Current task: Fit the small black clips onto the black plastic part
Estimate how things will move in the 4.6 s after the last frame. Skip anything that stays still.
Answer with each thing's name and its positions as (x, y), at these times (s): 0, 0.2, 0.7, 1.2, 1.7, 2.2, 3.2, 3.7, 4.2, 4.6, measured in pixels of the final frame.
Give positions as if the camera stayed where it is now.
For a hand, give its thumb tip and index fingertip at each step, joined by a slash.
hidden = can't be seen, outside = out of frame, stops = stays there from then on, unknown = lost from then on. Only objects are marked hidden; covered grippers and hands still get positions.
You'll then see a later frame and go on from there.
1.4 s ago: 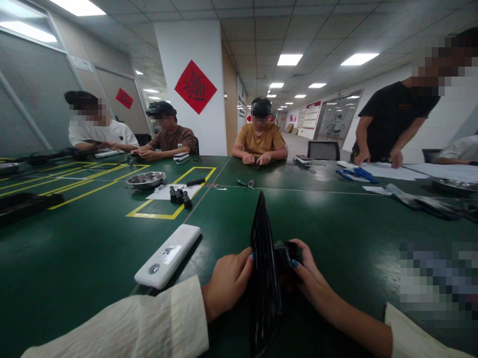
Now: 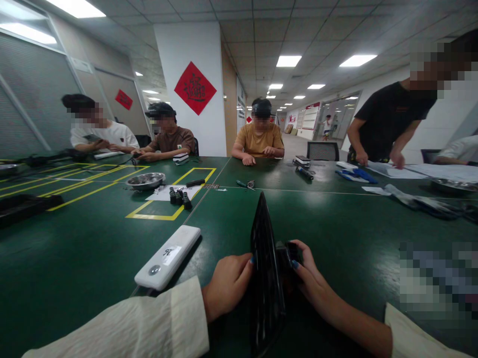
left hand: (254, 259)/(255, 276) (255, 257)/(255, 274) (254, 258)/(254, 265) (255, 258)/(257, 268) (254, 257)/(256, 271) (254, 255)/(255, 275) (254, 258)/(256, 273) (253, 256)/(253, 278) (255, 255)/(252, 276) (254, 257)/(256, 267)

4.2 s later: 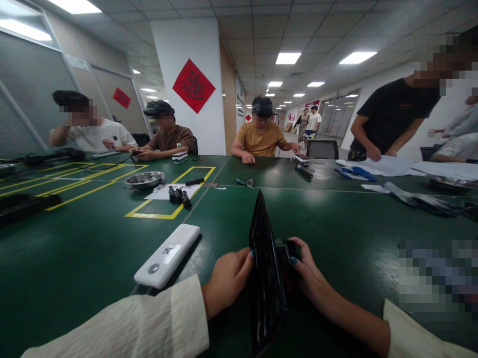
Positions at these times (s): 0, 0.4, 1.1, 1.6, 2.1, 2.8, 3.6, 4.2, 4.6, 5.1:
left hand: (254, 254)/(252, 274) (254, 256)/(256, 265) (254, 253)/(255, 267) (253, 253)/(251, 273) (254, 255)/(254, 270) (254, 254)/(254, 267) (253, 254)/(257, 265) (254, 255)/(255, 274) (256, 252)/(257, 267) (254, 256)/(258, 266)

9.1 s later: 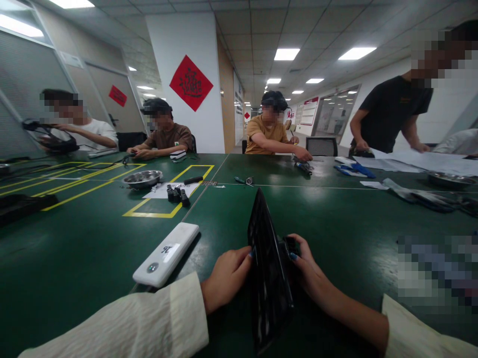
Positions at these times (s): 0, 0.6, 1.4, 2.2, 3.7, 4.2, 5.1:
glossy black plastic panel with bracket: (269, 271) (269, 271) (268, 270) (268, 270) (270, 271) (269, 270) (249, 266)
right hand: (291, 252)/(287, 239) (291, 252)/(288, 239) (291, 252)/(287, 239) (292, 253)/(288, 239) (291, 253)/(288, 239) (292, 253)/(288, 239) (282, 255)/(285, 224)

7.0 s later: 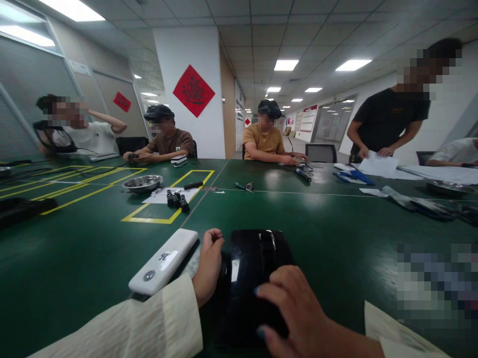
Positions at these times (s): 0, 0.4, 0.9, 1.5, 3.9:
glossy black plastic panel with bracket: (258, 273) (262, 272) (265, 268) (266, 267) (284, 266)
right hand: (259, 327)/(255, 292) (243, 349)/(231, 307) (250, 337)/(232, 302) (251, 332)/(234, 308) (235, 308)/(240, 283)

